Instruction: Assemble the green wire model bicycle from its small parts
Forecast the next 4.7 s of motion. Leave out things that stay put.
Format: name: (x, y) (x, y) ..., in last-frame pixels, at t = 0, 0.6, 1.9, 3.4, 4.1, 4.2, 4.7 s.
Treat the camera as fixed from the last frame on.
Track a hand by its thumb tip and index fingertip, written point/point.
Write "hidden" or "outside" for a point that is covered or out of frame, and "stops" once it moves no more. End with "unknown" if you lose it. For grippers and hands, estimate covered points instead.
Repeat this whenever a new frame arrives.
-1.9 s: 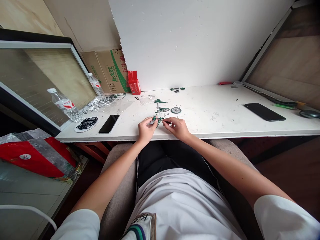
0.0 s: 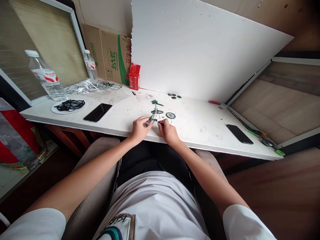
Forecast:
thin black mini screwdriver: (161, 123) (160, 122) (160, 122) (160, 123) (159, 123) (159, 123) (166, 118)
left hand: (154, 121)/(155, 119) (154, 122)/(155, 119) (153, 122)/(155, 120) (154, 123)/(155, 119) (154, 122)/(155, 118) (154, 122)/(155, 118) (151, 114)/(150, 114)
right hand: (158, 124)/(159, 124) (159, 123)/(160, 126) (158, 124)/(159, 123) (159, 124)/(157, 129) (159, 124)/(156, 126) (159, 124)/(155, 126) (166, 117)/(168, 123)

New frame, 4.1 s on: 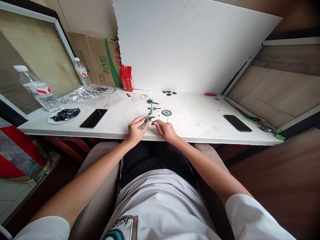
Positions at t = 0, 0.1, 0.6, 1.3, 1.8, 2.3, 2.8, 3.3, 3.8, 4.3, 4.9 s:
green wire model bicycle: (149, 115) (149, 115) (146, 111) (152, 115) (152, 115) (150, 115) (135, 107) (128, 107) (130, 110) stops
thin black mini screwdriver: (155, 122) (155, 122) (161, 116) (160, 118) (162, 119) (161, 119) (171, 107) (181, 115) (181, 115) (181, 114) hidden
left hand: (149, 122)/(150, 117) (150, 122)/(150, 117) (145, 114)/(145, 114) (149, 118)/(149, 116) (149, 119)/(148, 115) (148, 119)/(147, 114) (134, 109)/(132, 106) (128, 109)/(126, 105) (133, 114)/(129, 109) stops
right hand: (154, 123)/(152, 125) (154, 123)/(152, 125) (160, 115)/(164, 120) (156, 118)/(165, 119) (157, 118)/(167, 120) (157, 117)/(166, 120) (174, 108)/(173, 113) (183, 115)/(182, 116) (182, 116)/(182, 116) (182, 116)/(182, 117) (173, 115)/(171, 114)

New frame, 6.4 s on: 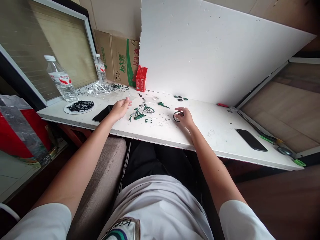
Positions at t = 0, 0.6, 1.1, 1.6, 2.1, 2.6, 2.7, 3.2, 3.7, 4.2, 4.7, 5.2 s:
small spoked model wheel: (178, 116) (161, 119) (158, 120) (159, 119) (157, 117) (158, 118) (158, 118) (158, 117) (159, 118) (161, 119) stops
left hand: (129, 96)/(131, 103) (163, 121)/(160, 122) (161, 120)/(158, 120) (161, 121)/(158, 120) (160, 120)/(157, 118) (161, 122)/(160, 119) (161, 122)/(160, 119) (161, 122)/(161, 119) (160, 122)/(162, 118) (162, 125)/(164, 119) (159, 121)/(161, 114) (144, 113)/(140, 111)
right hand: (174, 114)/(175, 110) (160, 117)/(162, 113) (173, 115)/(172, 118) (168, 118)/(168, 120) (163, 116)/(163, 117) (160, 119)/(160, 120) (160, 119)/(160, 120) (160, 119)/(161, 120) (161, 120)/(162, 120) (162, 119)/(168, 113) (162, 120)/(169, 105) (162, 119)/(168, 108)

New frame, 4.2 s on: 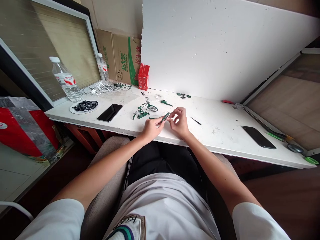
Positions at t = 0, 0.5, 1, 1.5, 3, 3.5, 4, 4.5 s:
green wire model bicycle: (145, 110) (145, 110) (145, 109) (148, 110) (162, 107) (163, 106) stops
left hand: (166, 123)/(167, 117) (163, 119)/(165, 112) (148, 111)/(143, 109) (150, 112)/(145, 111) (161, 111)/(158, 108) (161, 110)/(156, 104) (165, 113)/(164, 109) (164, 110)/(162, 107)
right hand: (166, 117)/(172, 111) (166, 118)/(173, 102) (166, 117)/(172, 106) (164, 120)/(163, 117) (167, 113)/(167, 111) (166, 112)/(168, 112) (166, 112)/(166, 112) (167, 111)/(166, 109)

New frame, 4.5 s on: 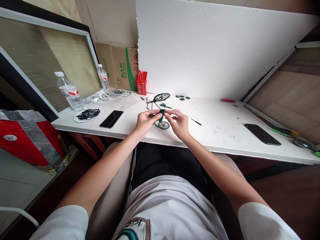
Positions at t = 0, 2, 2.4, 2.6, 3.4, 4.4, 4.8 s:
green wire model bicycle: (158, 109) (151, 106) (151, 107) (153, 107) (155, 109) (157, 113) (156, 113)
small spoked model wheel: (164, 125) (164, 125) (164, 125) (163, 125) (170, 114) (162, 123) (163, 121)
left hand: (162, 114)/(160, 110) (156, 111)/(153, 108) (156, 112)/(153, 109) (157, 112)/(154, 109) (159, 115)/(157, 111) (163, 116)/(159, 113) (160, 116)/(157, 113)
right hand: (165, 114)/(164, 112) (199, 135)/(189, 144) (164, 123)/(165, 120) (162, 124)/(164, 122) (169, 114)/(173, 108) (165, 117)/(163, 115) (163, 118)/(162, 115)

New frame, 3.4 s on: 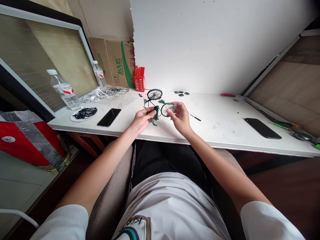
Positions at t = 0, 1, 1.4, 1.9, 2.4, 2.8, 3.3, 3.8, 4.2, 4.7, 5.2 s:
green wire model bicycle: (153, 106) (155, 109) (154, 110) (154, 109) (156, 109) stops
small spoked model wheel: (168, 110) (160, 120) (161, 118) (161, 118) (162, 120) (161, 120) (162, 119) (165, 120) stops
left hand: (157, 112)/(155, 108) (161, 113)/(157, 110) (158, 112)/(156, 110) (159, 112)/(155, 110) (161, 113)/(156, 110) (161, 114)/(157, 111) (162, 115)/(159, 111) (162, 117)/(161, 112) (161, 116)/(158, 111) (163, 117)/(154, 116) (164, 117)/(156, 111)
right hand: (167, 110)/(172, 105) (163, 114)/(162, 112) (161, 115)/(160, 112) (161, 114)/(160, 116) (161, 114)/(161, 118) (160, 116)/(163, 118) (162, 116)/(165, 116) (162, 118)/(169, 114) (161, 118)/(168, 113) stops

